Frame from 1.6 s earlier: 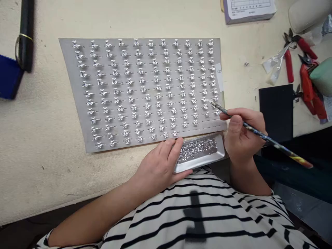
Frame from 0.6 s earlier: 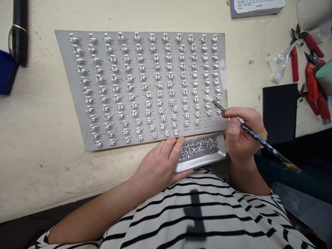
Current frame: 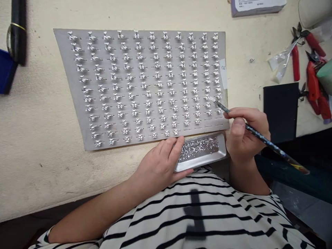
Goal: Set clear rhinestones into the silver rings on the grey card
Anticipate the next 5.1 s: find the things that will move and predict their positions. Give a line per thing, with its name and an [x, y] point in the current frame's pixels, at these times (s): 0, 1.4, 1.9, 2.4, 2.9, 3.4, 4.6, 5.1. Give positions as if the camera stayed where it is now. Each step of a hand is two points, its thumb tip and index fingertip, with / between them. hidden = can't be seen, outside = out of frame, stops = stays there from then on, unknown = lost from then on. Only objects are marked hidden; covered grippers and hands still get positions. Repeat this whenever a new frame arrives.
multicolored rhinestone picker pencil: [260, 137] [277, 141] [269, 140] [269, 142] [268, 144] [267, 145] [277, 156] [274, 162]
right hand: [238, 119]/[230, 115] [265, 132]/[250, 124] [243, 124]/[235, 119] [244, 125]/[233, 121] [242, 126]/[231, 122] [242, 126]/[229, 122] [264, 149]/[246, 147] [248, 150]/[237, 151]

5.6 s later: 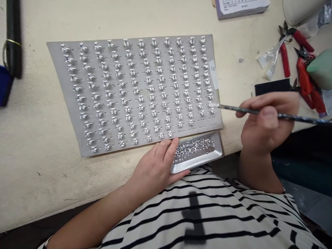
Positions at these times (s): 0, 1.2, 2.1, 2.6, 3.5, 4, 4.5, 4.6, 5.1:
multicolored rhinestone picker pencil: [278, 116] [264, 97] [262, 98] [263, 100] [270, 155] [293, 120] [284, 94] [283, 95] [280, 96]
right hand: [265, 108]/[253, 105] [241, 90]/[231, 89] [241, 91]/[232, 89] [241, 92]/[232, 91] [248, 147]/[237, 149] [280, 111]/[265, 108] [252, 91]/[249, 88] [253, 91]/[249, 88] [252, 90]/[244, 92]

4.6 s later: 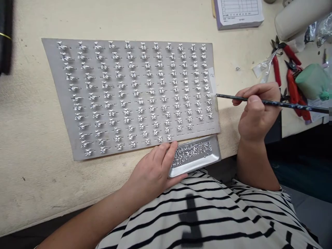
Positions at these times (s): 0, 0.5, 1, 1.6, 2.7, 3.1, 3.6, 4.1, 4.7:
multicolored rhinestone picker pencil: [276, 104] [274, 105] [272, 108] [271, 110] [270, 108] [281, 126] [268, 162] [269, 160] [276, 94]
right hand: [250, 99]/[246, 96] [249, 98]/[242, 99] [249, 99]/[240, 98] [249, 101]/[239, 100] [249, 98]/[240, 98] [265, 117]/[253, 121] [246, 153]/[238, 154] [247, 152]/[239, 154] [241, 87]/[233, 88]

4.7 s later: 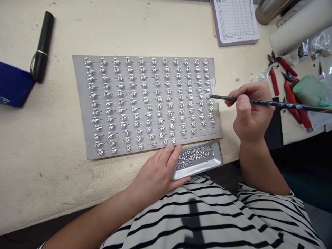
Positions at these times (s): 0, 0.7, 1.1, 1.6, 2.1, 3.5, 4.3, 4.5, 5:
multicolored rhinestone picker pencil: [270, 103] [264, 103] [263, 103] [262, 104] [260, 105] [262, 107] stops
right hand: [240, 96]/[232, 97] [239, 95]/[229, 96] [239, 94]/[228, 96] [236, 96]/[227, 97] stops

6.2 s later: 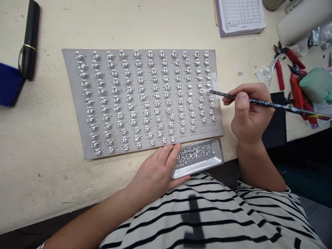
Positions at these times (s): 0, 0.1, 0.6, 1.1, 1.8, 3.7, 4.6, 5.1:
multicolored rhinestone picker pencil: [268, 104] [270, 104] [258, 102] [258, 101] [257, 102] hidden [273, 123] [261, 122]
right hand: [241, 93]/[230, 95] [243, 92]/[233, 93] [233, 98]/[227, 90] [237, 98]/[230, 94] [237, 99]/[229, 95] unknown

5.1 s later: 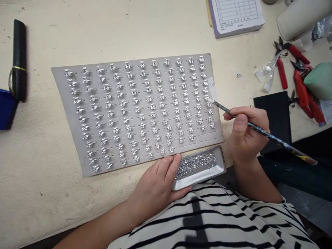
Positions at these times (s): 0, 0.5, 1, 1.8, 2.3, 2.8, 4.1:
multicolored rhinestone picker pencil: [262, 131] [260, 131] [258, 133] [246, 135] [259, 136] [263, 136] [277, 170]
right hand: [237, 117]/[230, 112] [238, 117]/[230, 111] [235, 119]/[227, 115] [226, 123]/[219, 117] [235, 121]/[229, 116] [241, 119]/[233, 115] [269, 161]/[251, 159]

